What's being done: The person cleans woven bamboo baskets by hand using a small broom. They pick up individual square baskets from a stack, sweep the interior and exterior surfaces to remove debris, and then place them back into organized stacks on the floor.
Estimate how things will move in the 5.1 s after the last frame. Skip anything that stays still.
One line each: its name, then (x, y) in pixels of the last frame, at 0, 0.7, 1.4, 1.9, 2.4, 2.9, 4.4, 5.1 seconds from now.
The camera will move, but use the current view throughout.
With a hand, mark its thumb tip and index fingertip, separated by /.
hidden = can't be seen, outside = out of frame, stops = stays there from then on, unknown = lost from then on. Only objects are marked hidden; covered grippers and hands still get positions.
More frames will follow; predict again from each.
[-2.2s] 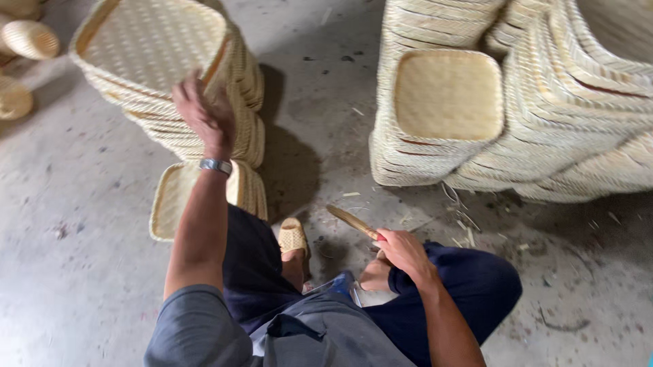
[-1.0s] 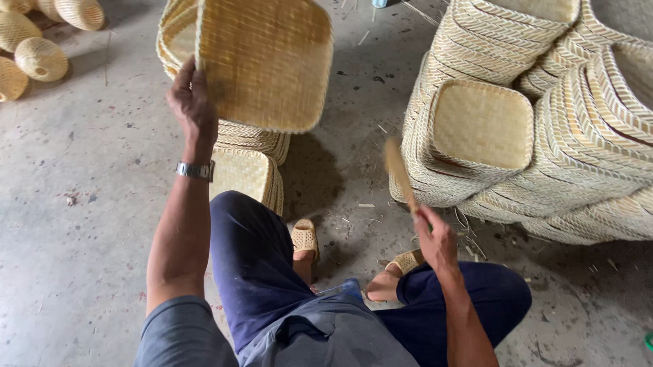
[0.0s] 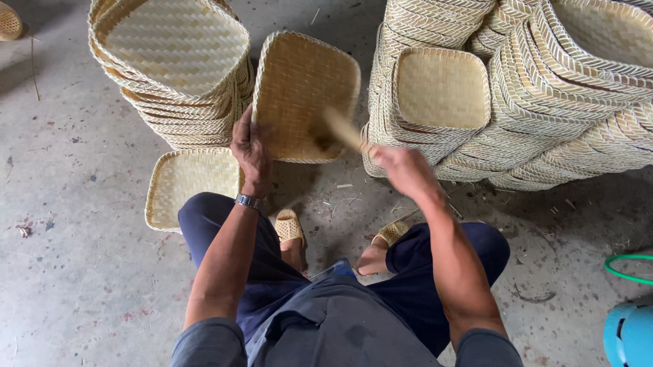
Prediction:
small straw hand broom with red handle: (349, 135) (410, 76) (314, 108) (331, 129) (340, 181) (380, 143) (491, 101) (479, 110)
square woven bamboo basket: (306, 98) (317, 121) (320, 125) (331, 145) (298, 141) (280, 118) (380, 116) (370, 119)
left hand: (254, 122)/(254, 105) (255, 140)/(258, 133) (319, 137)/(316, 127) (285, 142)/(285, 128) (265, 140)/(266, 125) (238, 130)/(237, 118) (342, 164)/(331, 139) (352, 153)/(336, 126)
right hand: (378, 159)/(372, 152) (406, 136)/(412, 138) (349, 163)/(357, 154) (360, 174)/(359, 166) (364, 199)/(363, 200) (398, 179)/(398, 180) (423, 161)/(432, 162) (412, 168)/(423, 171)

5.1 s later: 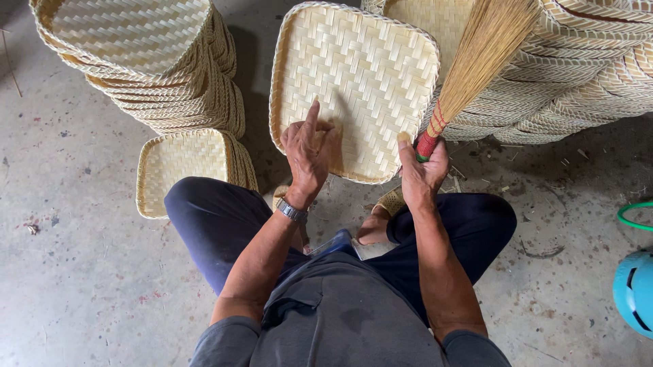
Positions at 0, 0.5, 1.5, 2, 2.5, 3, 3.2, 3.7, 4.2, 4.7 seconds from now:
small straw hand broom with red handle: (471, 69) (448, 53) (286, 70) (339, 51) (266, 74) (269, 69) (322, 52) (244, 94) (267, 67) (260, 72)
square woven bamboo basket: (353, 92) (340, 97) (317, 88) (287, 89) (295, 86) (286, 90) (280, 91) (296, 85) (290, 86) (294, 90)
left hand: (335, 132)/(313, 103) (269, 115)/(281, 122) (292, 150)/(293, 135) (270, 150)/(279, 148) (280, 155)/(276, 136) (275, 157)/(272, 141) (260, 154)/(270, 149) (254, 151)/(267, 144) (255, 153)/(263, 137) (256, 152)/(266, 136)
right hand: (402, 142)/(414, 144) (412, 116)/(426, 113) (341, 142)/(345, 128) (350, 120)/(360, 116) (326, 135)/(327, 126) (325, 132)/(324, 123) (338, 122)/(347, 115) (315, 140)/(313, 122) (313, 135)/(322, 119) (313, 132)/(323, 120)

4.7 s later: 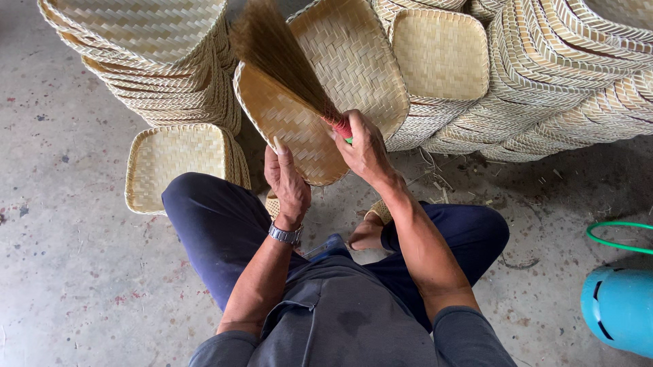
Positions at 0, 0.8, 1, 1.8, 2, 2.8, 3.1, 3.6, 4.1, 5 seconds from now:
small straw hand broom with red handle: (288, 69) (325, 60) (339, 55) (350, 74) (373, 68) (390, 171) (353, 195) (360, 196) (357, 186) (357, 198)
square woven bamboo basket: (321, 90) (320, 85) (329, 89) (352, 93) (345, 95) (349, 65) (414, 47) (445, 56) stops
left hand: (279, 147)/(288, 132) (282, 141)/(290, 131) (288, 147)/(296, 133) (296, 140)/(299, 132) (293, 137)/(297, 133) (282, 83)/(288, 74) (345, 44)/(349, 45) (392, 39)/(389, 53) (395, 53)/(378, 43) (140, 48)/(108, 57)
right hand: (333, 132)/(345, 121) (343, 134)/(354, 123) (338, 129)/(354, 118) (357, 148)/(367, 140) (355, 152)/(364, 145) (393, 212)/(400, 206) (374, 229)/(383, 219) (384, 225)/(392, 218) (378, 209)/(385, 201) (385, 213)/(387, 207)

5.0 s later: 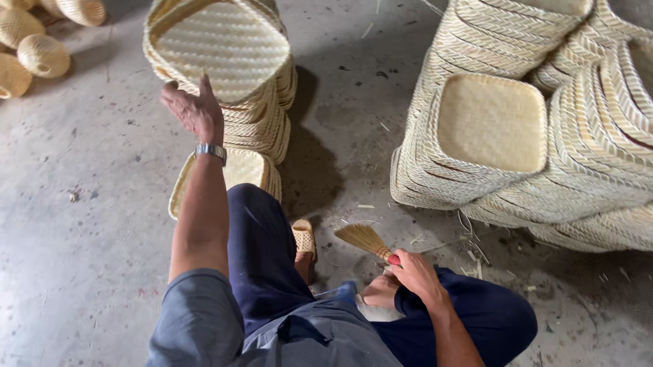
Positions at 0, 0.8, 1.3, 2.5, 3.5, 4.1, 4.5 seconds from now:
small straw hand broom with red handle: (367, 243) (292, 114) (321, 168) (456, 96) (351, 146) (342, 185) (356, 180)
square woven bamboo basket: (219, 51) (312, 141) (334, 130) (348, 165) (330, 173) (312, 143) (317, 136)
left hand: (203, 79)/(177, 83) (254, 150)/(256, 138) (272, 150)/(274, 135) (278, 158)/(285, 150) (307, 179)/(314, 160) (282, 163)/(286, 143) (276, 152)/(278, 129)
right hand: (392, 265)/(396, 259) (340, 164)/(342, 147) (345, 210)/(342, 210) (411, 162)/(427, 152) (386, 199)/(388, 179) (379, 218)/(372, 206) (392, 212)/(391, 202)

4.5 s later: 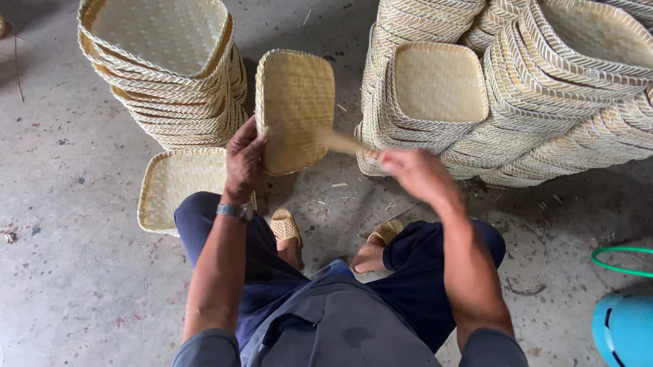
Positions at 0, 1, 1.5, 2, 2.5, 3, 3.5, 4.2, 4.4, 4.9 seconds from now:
small straw hand broom with red handle: (345, 144) (363, 159) (354, 202) (359, 202) (360, 202) (357, 212) (356, 218) (355, 222) (355, 222) (357, 217)
square woven bamboo basket: (296, 112) (293, 110) (443, 38) (466, 64) (468, 62) (448, 69) stops
square woven bamboo basket: (156, 31) (156, 31) (156, 31) (156, 31) (156, 31) (156, 31) (156, 31) (191, 46) (186, 47) (182, 18)
left hand: (263, 131)/(259, 108) (280, 125)/(276, 109) (409, 97)/(427, 89) (434, 113)/(454, 108) (437, 116)/(452, 107) (262, 71)/(238, 54) (168, 65)/(132, 68) (137, 56)/(121, 51) (145, 62)/(136, 68) (115, 18)/(109, 16)
right hand: (384, 166)/(380, 158) (378, 198)/(380, 180) (375, 224)/(373, 212) (377, 223)/(376, 216) (379, 222)/(378, 213) (382, 230)/(378, 220) (380, 234)/(379, 224) stops

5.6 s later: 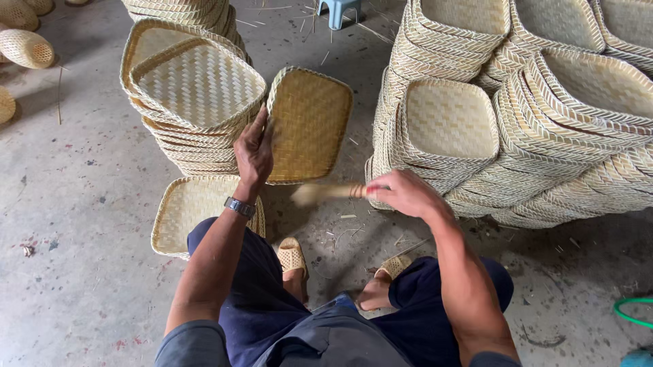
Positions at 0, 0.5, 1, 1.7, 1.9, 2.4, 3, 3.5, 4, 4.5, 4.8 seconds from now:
small straw hand broom with red handle: (329, 192) (349, 125) (412, 79) (401, 125) (360, 144) (396, 176) (395, 156) (364, 139) (358, 110) (367, 194) (363, 226)
square woven bamboo basket: (308, 125) (315, 118) (321, 135) (337, 183) (337, 189) (312, 175) (315, 166) (299, 153) (289, 153) (301, 142) (363, 94)
left hand: (270, 121)/(263, 103) (271, 124)/(263, 106) (270, 144)/(263, 128) (342, 170)/(333, 156) (352, 174)/(345, 164) (295, 167)/(301, 154) (284, 160)/(287, 147) (260, 143)/(258, 127) (254, 152)/(251, 143) (282, 136)/(279, 124) (386, 130)/(391, 115)
right hand: (370, 195)/(365, 190) (397, 157)/(391, 153) (403, 149)/(403, 142) (364, 184)/(375, 183) (348, 197)/(358, 192) (399, 195)/(398, 188) (395, 184)/(394, 177) (400, 181)/(397, 169) (367, 199)/(361, 180) (387, 224)/(390, 206) (383, 248)/(382, 240)

